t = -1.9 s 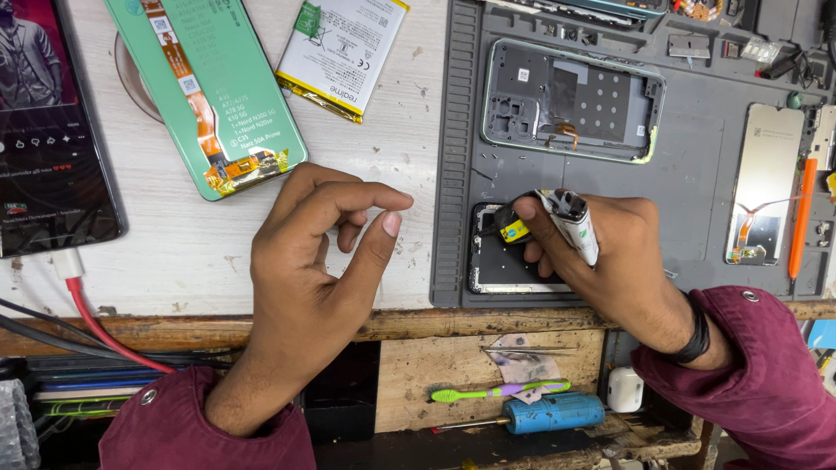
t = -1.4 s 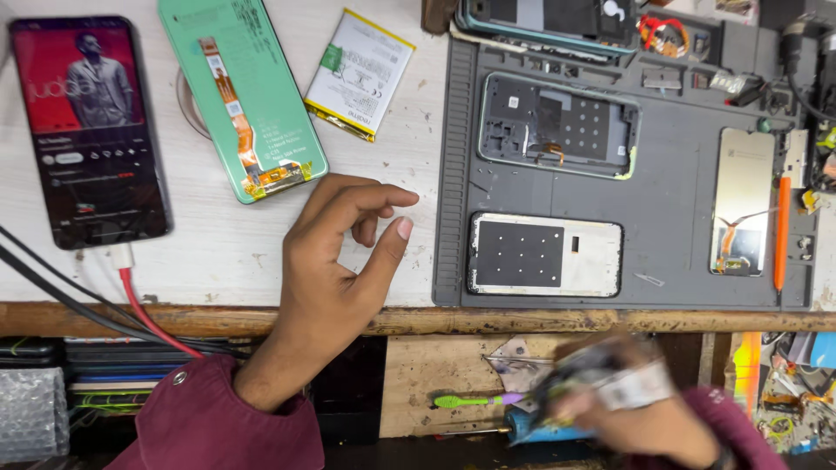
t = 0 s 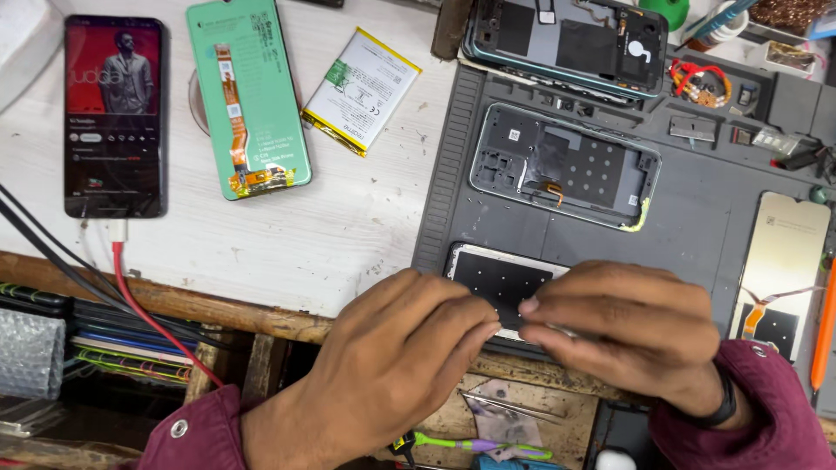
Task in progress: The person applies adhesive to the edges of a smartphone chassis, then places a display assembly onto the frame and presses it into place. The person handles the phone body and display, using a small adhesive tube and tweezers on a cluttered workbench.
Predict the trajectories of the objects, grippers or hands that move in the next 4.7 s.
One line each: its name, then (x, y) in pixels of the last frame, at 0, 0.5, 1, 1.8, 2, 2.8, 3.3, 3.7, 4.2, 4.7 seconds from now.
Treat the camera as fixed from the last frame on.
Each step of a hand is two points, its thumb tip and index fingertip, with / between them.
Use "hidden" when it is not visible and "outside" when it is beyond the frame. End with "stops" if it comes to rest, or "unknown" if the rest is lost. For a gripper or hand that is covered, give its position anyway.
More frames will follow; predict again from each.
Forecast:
left hand: (487, 326)/(485, 311) (492, 337)/(483, 313) (489, 342)/(482, 317) (457, 306)/(448, 281) (410, 274)/(404, 255) (394, 304)/(414, 275) (399, 306)/(416, 275) (408, 312)/(439, 281) (416, 314)/(440, 287) (417, 315)/(443, 286)
right hand: (523, 327)/(533, 297) (529, 330)/(535, 302) (528, 333)/(536, 303) (521, 297)/(520, 277) (509, 288)/(496, 265) (486, 281)/(449, 262) (484, 282)/(442, 262) (486, 281)/(447, 260) (498, 293)/(472, 271) (492, 291)/(461, 269)

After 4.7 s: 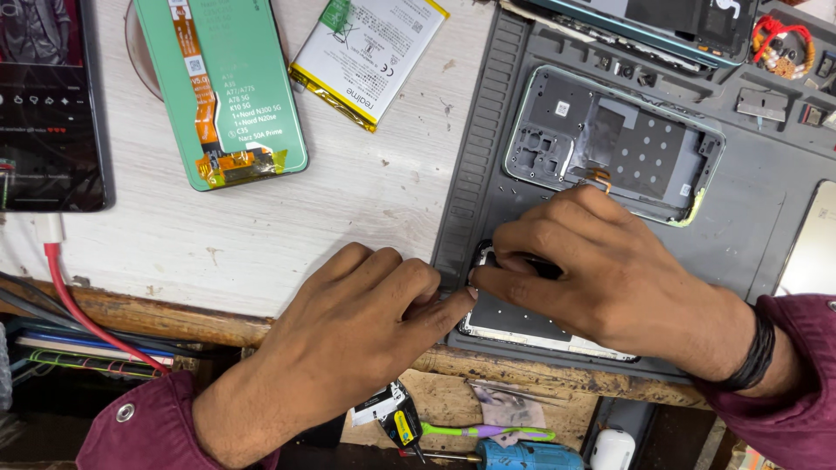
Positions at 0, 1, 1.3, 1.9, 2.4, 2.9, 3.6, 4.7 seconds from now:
display assembly with green backing: (222, 76) (222, 76) (222, 76) (222, 76) (222, 76) (222, 76) (189, 44) outside
blue-handled screwdriver: (528, 457) (520, 460) (503, 467) (512, 431) stops
left hand: (431, 329)/(464, 297) (433, 320)/(443, 303) (430, 305)/(400, 296) outside outside outside (242, 180)/(218, 158) outside
right hand: (520, 301)/(485, 277) (505, 458)/(525, 451) (498, 453)/(489, 442) outside/(480, 460) outside/(592, 435) (460, 430)/(470, 420) outside/(541, 462) outside/(617, 388)

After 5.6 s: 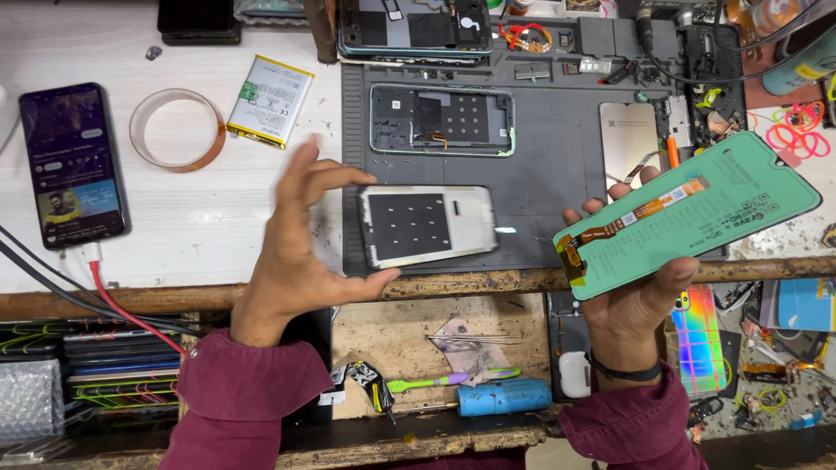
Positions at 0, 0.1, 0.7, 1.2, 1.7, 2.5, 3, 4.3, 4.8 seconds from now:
phone chassis with black dotted pad: (427, 225) (398, 227) (379, 219) (357, 205) (355, 208) (352, 217) (353, 224) (399, 245) (399, 244)
display assembly with green backing: (686, 215) (698, 219) (587, 234) (626, 252) (587, 207) (411, 230) (317, 283) (289, 254) (243, 275)
left hand: (400, 270)/(317, 140) (388, 271)/(256, 142) (401, 270)/(347, 174) (369, 252)/(319, 163) (349, 253)/(321, 165) (328, 269)/(316, 174) (327, 281)/(315, 176) (384, 305)/(363, 195) (397, 324)/(376, 201)
right hand: (693, 272)/(650, 180) (688, 274)/(652, 179) (523, 264)/(590, 187) (587, 252)/(654, 199) (559, 234)/(617, 145) (470, 264)/(488, 165) (440, 311)/(439, 201) (434, 322)/(425, 205) (418, 336)/(399, 227)

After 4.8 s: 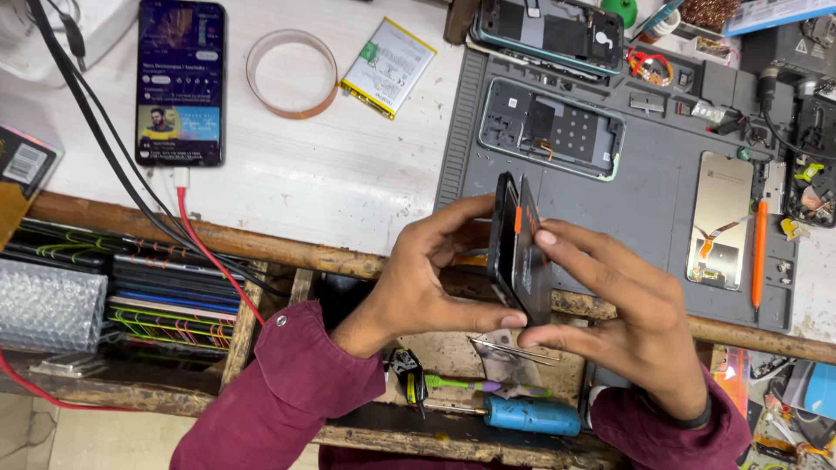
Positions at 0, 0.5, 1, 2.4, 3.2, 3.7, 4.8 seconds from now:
phone chassis with black dotted pad: (503, 245) (506, 251) (505, 254) (476, 262) (551, 248) (492, 218) (570, 309)
display assembly with green backing: (530, 258) (541, 270) (543, 271) (543, 289) (552, 243) (492, 218) (569, 315)
left hand: (510, 329)/(512, 198) (524, 342)/(532, 209) (533, 343)/(539, 213) (528, 346)/(525, 233) (539, 298)/(518, 214) (490, 248)/(448, 162) (539, 345)/(557, 265)
right hand: (523, 345)/(542, 232) (537, 362)/(558, 252) (539, 365)/(559, 253) (548, 376)/(561, 271) (524, 306)/(580, 231) outside/(815, 305) (618, 281)/(625, 254)

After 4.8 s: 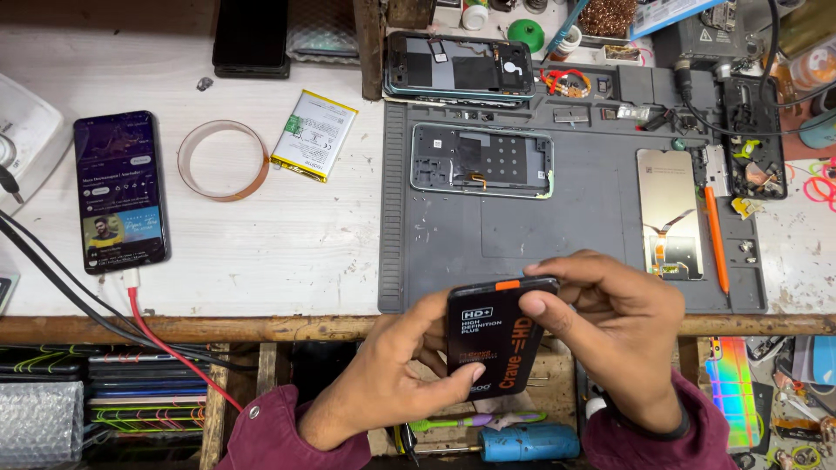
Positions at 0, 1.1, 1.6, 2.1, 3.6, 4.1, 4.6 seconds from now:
phone chassis with black dotted pad: (496, 333) (400, 252) (397, 247) (451, 246) (444, 250) (450, 256) (449, 262)
display assembly with green backing: (496, 339) (400, 252) (397, 247) (451, 249) (444, 250) (450, 256) (449, 262)
left hand: (476, 373)/(477, 294) (382, 257)/(358, 210) (396, 281)/(346, 212) (388, 262)/(389, 243) (371, 261)/(362, 233) stops
right hand: (534, 297)/(537, 269) (470, 297)/(455, 290) (462, 310)/(457, 293) (546, 254)/(547, 211) (534, 244)/(524, 210) (561, 218)/(538, 232) (551, 233)/(539, 234)

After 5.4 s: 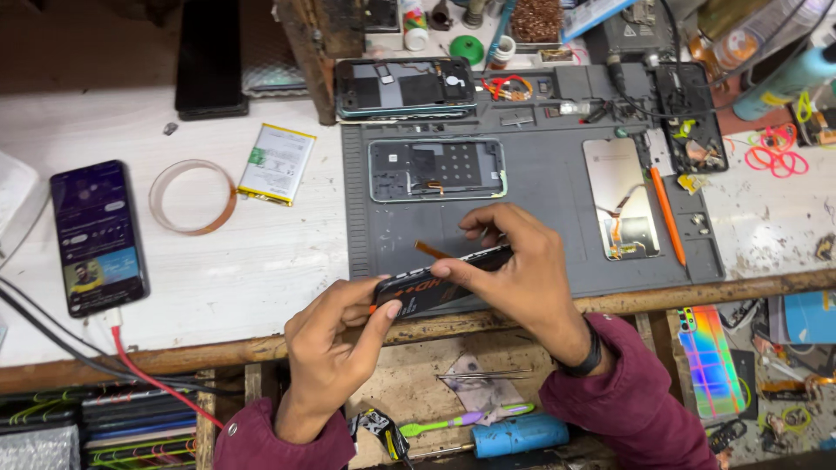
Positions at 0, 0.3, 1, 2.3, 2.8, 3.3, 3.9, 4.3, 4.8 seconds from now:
phone chassis with black dotted pad: (438, 278) (421, 261) (369, 267) (435, 279) (444, 285) stops
display assembly with green backing: (431, 292) (421, 268) hidden hidden hidden hidden hidden hidden hidden
left hand: (391, 306)/(383, 278) (351, 295)/(335, 267) (303, 276)/(346, 234) (418, 322)/(418, 253) (422, 329)/(427, 269) (422, 328)/(421, 262) (424, 329)/(426, 264) (425, 330)/(424, 266) (427, 331)/(429, 271)
right hand: (441, 266)/(472, 227) (573, 172)/(560, 156) (408, 341)/(387, 326) (430, 275)/(431, 254) (431, 272)/(443, 218) (427, 275)/(433, 244) (428, 268)/(437, 250) stops

